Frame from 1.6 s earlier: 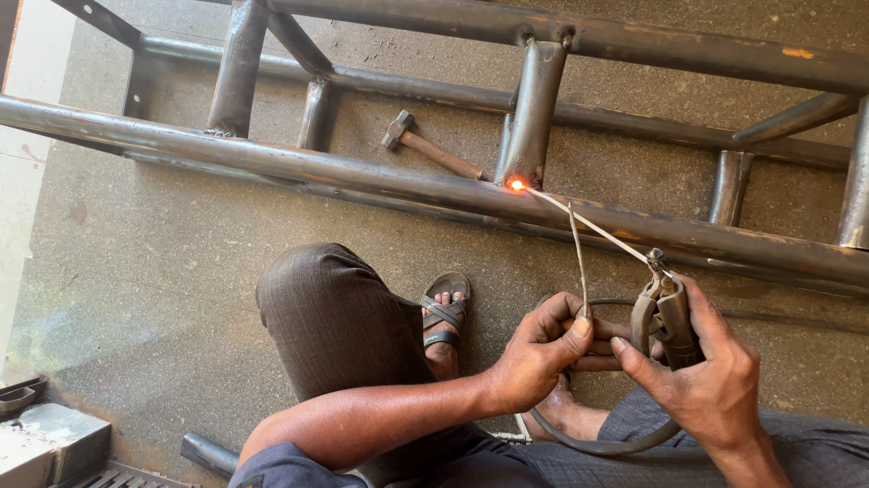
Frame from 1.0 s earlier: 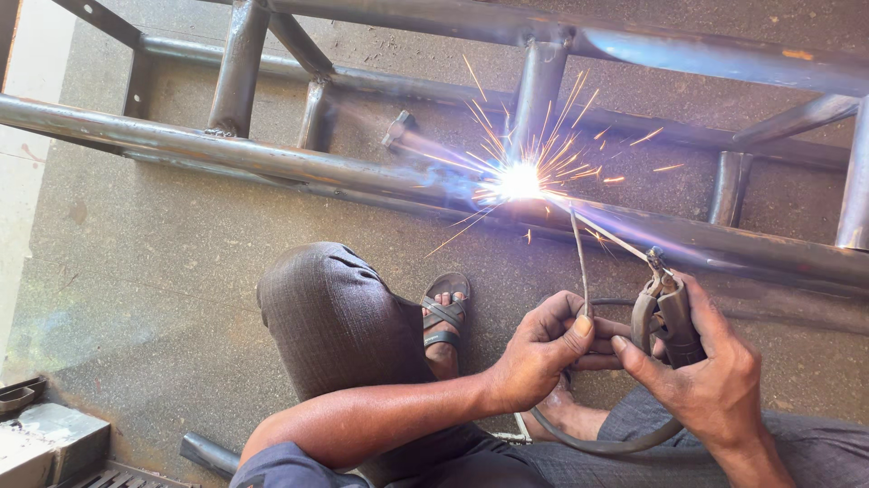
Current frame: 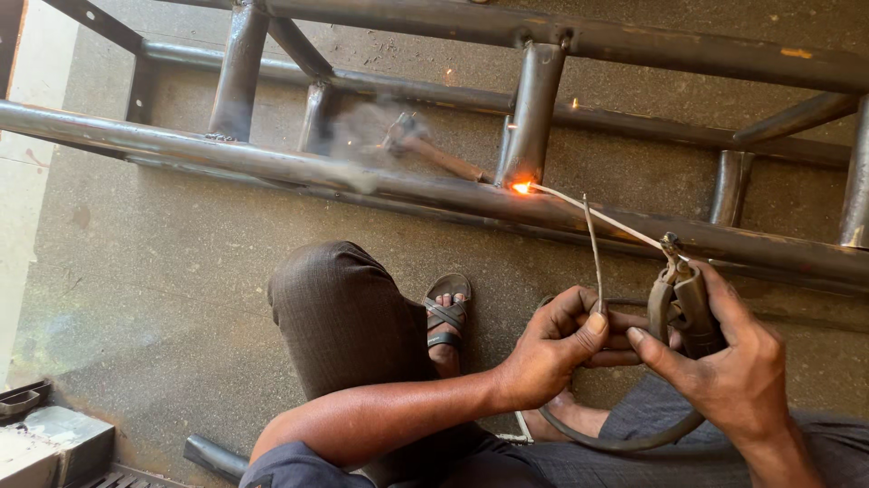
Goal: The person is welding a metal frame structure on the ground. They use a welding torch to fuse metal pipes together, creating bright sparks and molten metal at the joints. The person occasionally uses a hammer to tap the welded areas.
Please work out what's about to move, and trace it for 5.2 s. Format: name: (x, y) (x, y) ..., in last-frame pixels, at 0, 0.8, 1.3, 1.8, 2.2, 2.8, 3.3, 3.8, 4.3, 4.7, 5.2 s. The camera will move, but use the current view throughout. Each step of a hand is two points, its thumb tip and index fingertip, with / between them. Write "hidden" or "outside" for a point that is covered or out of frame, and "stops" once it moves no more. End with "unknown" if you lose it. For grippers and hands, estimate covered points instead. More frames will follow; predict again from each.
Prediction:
welding electrode holder with electrode: (688, 308) (686, 307) (685, 308) (685, 309) (688, 307) (683, 305) (684, 306) (680, 306) (680, 307) (746, 283) (745, 169)
thin gray filler rod: (595, 252) (595, 252) (597, 254) (596, 253) (599, 254) (596, 252) (597, 251) (595, 252) (596, 252) (586, 246) (605, 149)
left hand: (598, 312)/(606, 321) (599, 314)/(609, 319) (599, 315)/(610, 320) (599, 314)/(610, 319) (600, 313)/(609, 321) (599, 314)/(609, 316) (598, 314)/(608, 320) (597, 311)/(609, 316) (598, 311)/(610, 314) (591, 307)/(596, 313) (624, 226)/(637, 228)
right hand: (636, 337)/(686, 262) (636, 340)/(688, 266) (636, 339)/(689, 262) (636, 339)/(695, 259) (638, 337)/(690, 262) (637, 335)/(691, 260) (638, 336)/(691, 261) (633, 336)/(679, 266) (631, 335)/(674, 268) (671, 306)/(729, 277) (662, 209)/(779, 103)

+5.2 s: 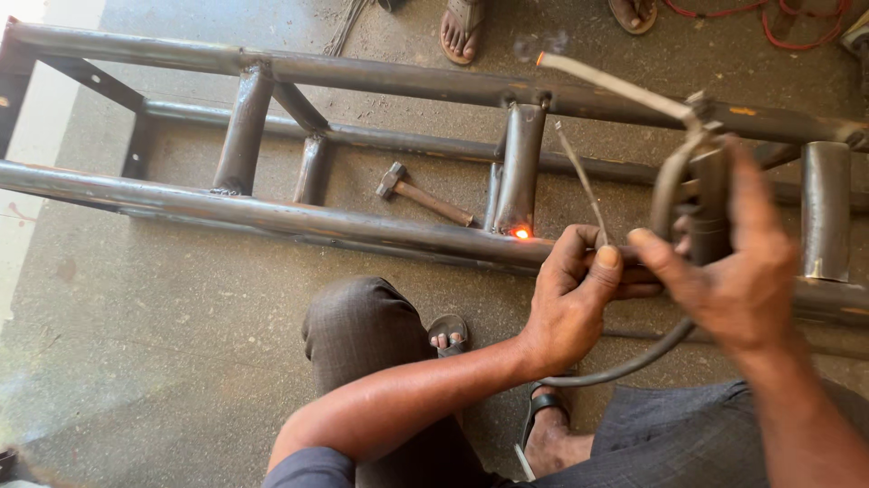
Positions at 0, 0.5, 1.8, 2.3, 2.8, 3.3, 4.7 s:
welding electrode holder with electrode: (705, 197) (650, 194) (635, 185) (670, 195) (689, 190) (638, 180) (634, 188)
thin gray filler rod: (584, 183) (556, 195) stops
left hand: (608, 250)/(619, 252) (584, 243)/(595, 250) (580, 239)/(592, 248) (585, 248)/(596, 234) (585, 242)/(589, 245) stops
right hand: (639, 233)/(725, 141) (594, 242)/(670, 166) (587, 232)/(653, 159) (656, 174)/(668, 161) (674, 178)/(696, 169) (590, 225)/(657, 155) (587, 227)/(643, 162)

